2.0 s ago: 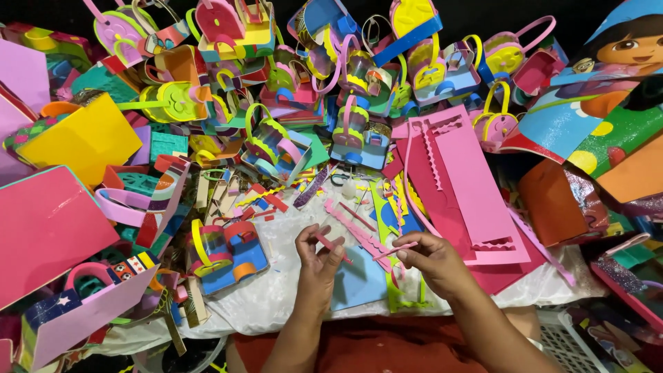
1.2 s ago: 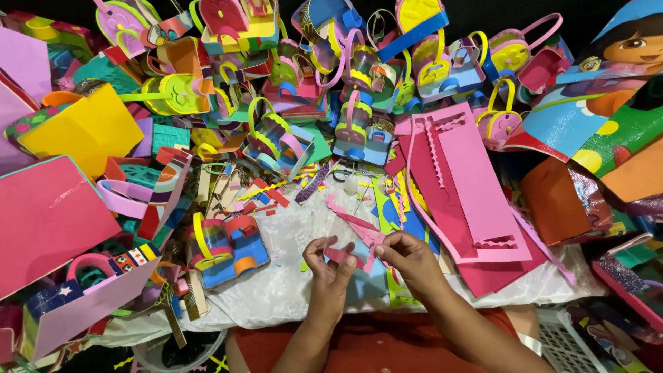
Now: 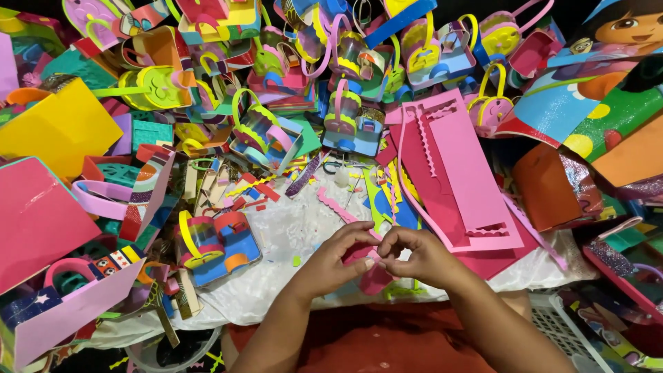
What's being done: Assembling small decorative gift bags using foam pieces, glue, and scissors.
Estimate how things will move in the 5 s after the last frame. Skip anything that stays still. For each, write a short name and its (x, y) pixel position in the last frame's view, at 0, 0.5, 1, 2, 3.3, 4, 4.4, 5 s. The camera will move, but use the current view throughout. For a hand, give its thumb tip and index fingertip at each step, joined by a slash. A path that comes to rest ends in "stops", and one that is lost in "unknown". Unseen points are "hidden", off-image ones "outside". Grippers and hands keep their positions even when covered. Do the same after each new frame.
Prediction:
clear plastic piece with red foam ends: (367, 267) (365, 264) (358, 256) (354, 251) (342, 252) (353, 251) (356, 255) (362, 260)
short pink scalloped foam strip: (373, 256) (371, 253) (368, 245) (361, 241) (352, 238) (364, 239) (354, 242) (361, 253)
small white glue bottle: (343, 177) (343, 177) (343, 177) (343, 177) (341, 177) (403, 234) (420, 234) (441, 221)
left hand: (375, 266)/(378, 243) (371, 261)/(372, 242) (350, 236)/(353, 226) (349, 236)/(349, 225) (335, 234)/(339, 224) (343, 242)/(345, 233) (340, 251)/(335, 247) (347, 266)/(336, 264)
right hand: (379, 268)/(380, 256) (377, 262)/(376, 254) (395, 226)/(388, 223) (374, 248)/(373, 238) (337, 184)/(341, 173) (382, 249)/(389, 235) (420, 244)/(420, 222) (437, 228)/(437, 213)

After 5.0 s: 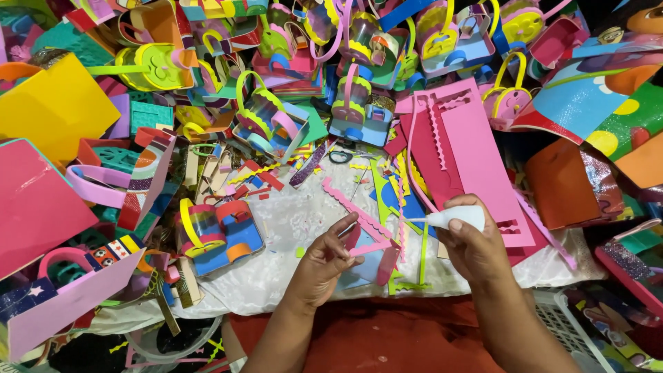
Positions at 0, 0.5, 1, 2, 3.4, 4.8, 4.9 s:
short pink scalloped foam strip: (370, 248) (373, 255) (375, 256) (377, 259) (377, 259) (369, 257) (368, 258)
small white glue bottle: (458, 219) (443, 229) (438, 230) (439, 230) (441, 229) (452, 229) (453, 229)
right hand: (450, 224)/(450, 209) (431, 232)/(432, 217) (425, 235)/(425, 221) (425, 236)/(426, 221) (427, 234)/(428, 220) (439, 233)/(440, 221) (439, 234)/(440, 222)

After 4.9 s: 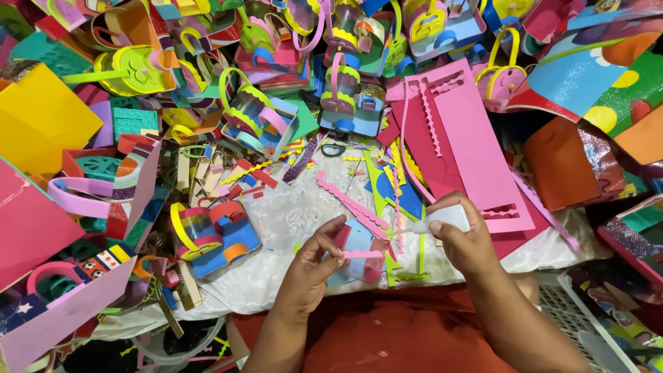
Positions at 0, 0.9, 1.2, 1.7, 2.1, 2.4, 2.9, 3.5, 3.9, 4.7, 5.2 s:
clear plastic piece with red foam ends: (360, 252) (358, 252) (357, 253) (330, 247) (322, 245) (329, 243) (335, 242) (345, 252) (350, 256) (357, 260) (359, 261)
short pink scalloped foam strip: (362, 254) (360, 256) (358, 256) (333, 248) (324, 245) (331, 243) (336, 247) (381, 237) (361, 245) stops
small white glue bottle: (445, 221) (439, 224) (442, 224) (384, 175) (338, 163) stops
left hand: (345, 260)/(336, 258) (343, 262)/(334, 258) (340, 261)/(331, 259) (316, 258)/(310, 253) (308, 253)/(301, 250) (315, 251)/(306, 248) (329, 248)/(322, 247) (336, 259)/(345, 231) (345, 254)/(354, 231) (358, 255)/(362, 237) (361, 252)/(363, 239)
right hand: (433, 225)/(434, 213) (427, 230)/(426, 216) (431, 231)/(432, 215) (384, 184)/(394, 173) (338, 168)/(340, 156) (358, 166)/(356, 146) (342, 251)/(344, 243) (381, 240)/(382, 238) (369, 249)/(373, 249) (369, 254)/(375, 253) (371, 254)/(378, 254)

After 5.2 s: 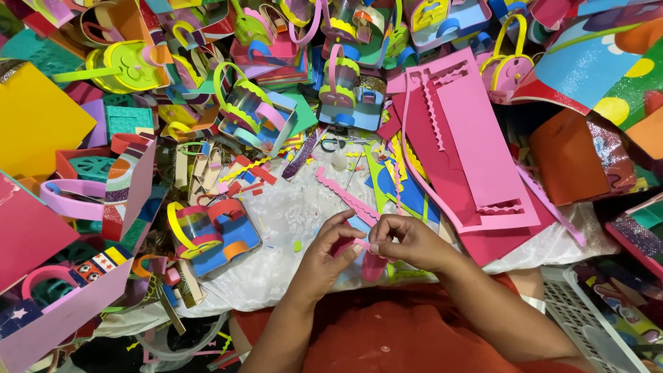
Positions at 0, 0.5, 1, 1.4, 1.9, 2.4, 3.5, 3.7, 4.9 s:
short pink scalloped foam strip: (363, 245) (370, 245) (366, 243) (362, 243) (367, 245) stops
left hand: (361, 248)/(364, 234) (354, 241)/(356, 230) (349, 237)/(352, 228) (347, 237)/(349, 228) (358, 248)/(358, 234) (364, 254)/(367, 243) (364, 255)/(363, 243) (367, 258)/(366, 241) (369, 259)/(367, 241)
right hand: (372, 249)/(378, 250) (383, 231)/(379, 224) (378, 257)/(377, 234) (379, 253)/(377, 239) (377, 253)/(371, 239) (372, 255)/(367, 249) (377, 259)/(378, 256) (378, 260)/(380, 258) (372, 258)/(376, 253)

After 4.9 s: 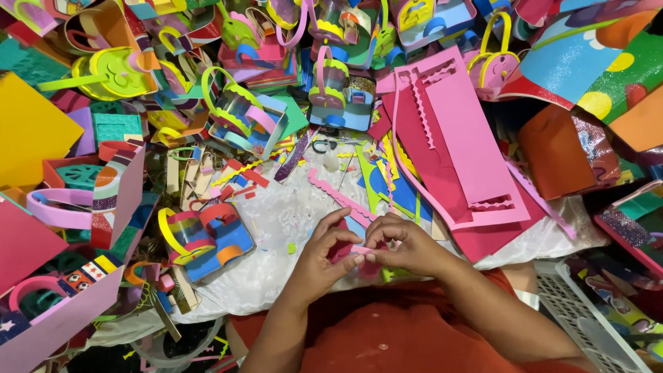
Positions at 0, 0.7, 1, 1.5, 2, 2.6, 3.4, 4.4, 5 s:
clear plastic piece with red foam ends: (356, 254) (360, 238) (359, 239) (360, 233) (360, 240) (351, 214) (321, 230) (318, 232) (308, 242)
short pink scalloped foam strip: (364, 250) (365, 264) (365, 264) (366, 254) (362, 252) (360, 232) (339, 222) (331, 222) (320, 233)
small white glue bottle: (330, 162) (330, 162) (330, 162) (330, 162) (330, 162) (330, 162) (330, 162) (324, 163) (310, 162)
left hand: (363, 259)/(360, 241) (360, 265)/(359, 264) (358, 264)/(355, 265) (358, 254)/(353, 258) (352, 248)/(342, 237) (345, 238)/(355, 238) (329, 238)/(299, 204) (317, 233)/(298, 214) (307, 243)/(291, 228)
right hand: (366, 258)/(370, 253) (374, 261)/(380, 256) (381, 255)/(383, 253) (374, 256)/(378, 247) (379, 242)/(380, 249) (365, 233)/(378, 199) (385, 199)/(384, 173) (342, 165)/(340, 158) (320, 170)/(317, 152)

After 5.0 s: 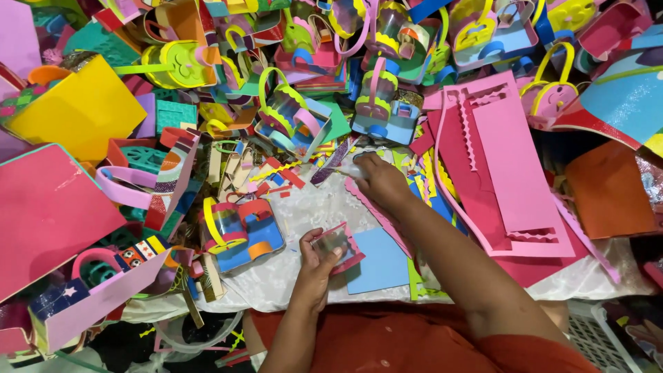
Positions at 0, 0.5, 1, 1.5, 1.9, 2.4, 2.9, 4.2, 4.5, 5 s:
clear plastic piece with red foam ends: (338, 249) (362, 248) (375, 261) (375, 262) (374, 263) (374, 262) (373, 262) (368, 260) stops
short pink scalloped foam strip: (351, 241) (376, 240) (390, 254) (390, 256) (390, 257) (389, 256) (388, 256) (383, 254) (383, 253) (379, 252)
small white glue bottle: (352, 171) (452, 222) (477, 234) (470, 234) (469, 233) (469, 232) (466, 232) stops
left hand: (338, 250)/(322, 232) (364, 252)/(343, 227) (378, 264)/(361, 238) (379, 266)/(362, 239) (378, 266)/(361, 240) (378, 265)/(362, 240) (376, 265)/(361, 240) (371, 263)/(354, 236) stops
right hand: (356, 179)/(354, 160) (455, 226)/(445, 204) (464, 236)/(458, 220) (456, 236)/(453, 221) (454, 236)/(449, 220) (454, 234)/(450, 220) (452, 234)/(449, 219) (450, 241)/(447, 227) (450, 241)/(444, 228) (454, 237)/(448, 223)

